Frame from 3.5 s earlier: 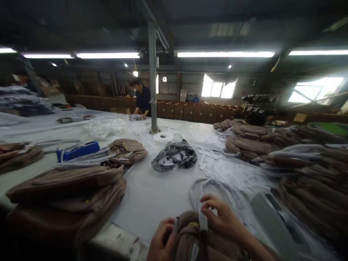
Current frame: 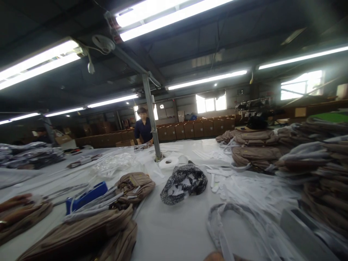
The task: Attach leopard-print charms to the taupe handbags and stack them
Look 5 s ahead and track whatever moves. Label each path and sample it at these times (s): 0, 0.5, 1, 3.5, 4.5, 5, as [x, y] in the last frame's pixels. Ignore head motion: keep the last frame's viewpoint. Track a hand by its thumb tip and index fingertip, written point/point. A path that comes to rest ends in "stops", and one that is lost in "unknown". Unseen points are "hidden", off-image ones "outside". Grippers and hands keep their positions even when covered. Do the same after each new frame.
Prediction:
right hand: [183, 243]/[187, 257] outside outside unknown

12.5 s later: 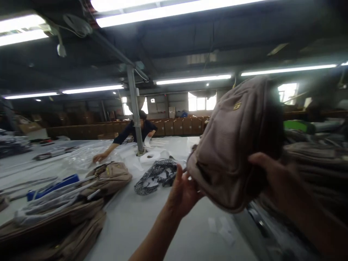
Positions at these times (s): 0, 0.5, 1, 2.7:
taupe handbag with white-wrapped handles: [237, 145] outside outside hidden
left hand: [184, 166]/[199, 169] outside/[144, 247] [143, 225]/[141, 215] unknown

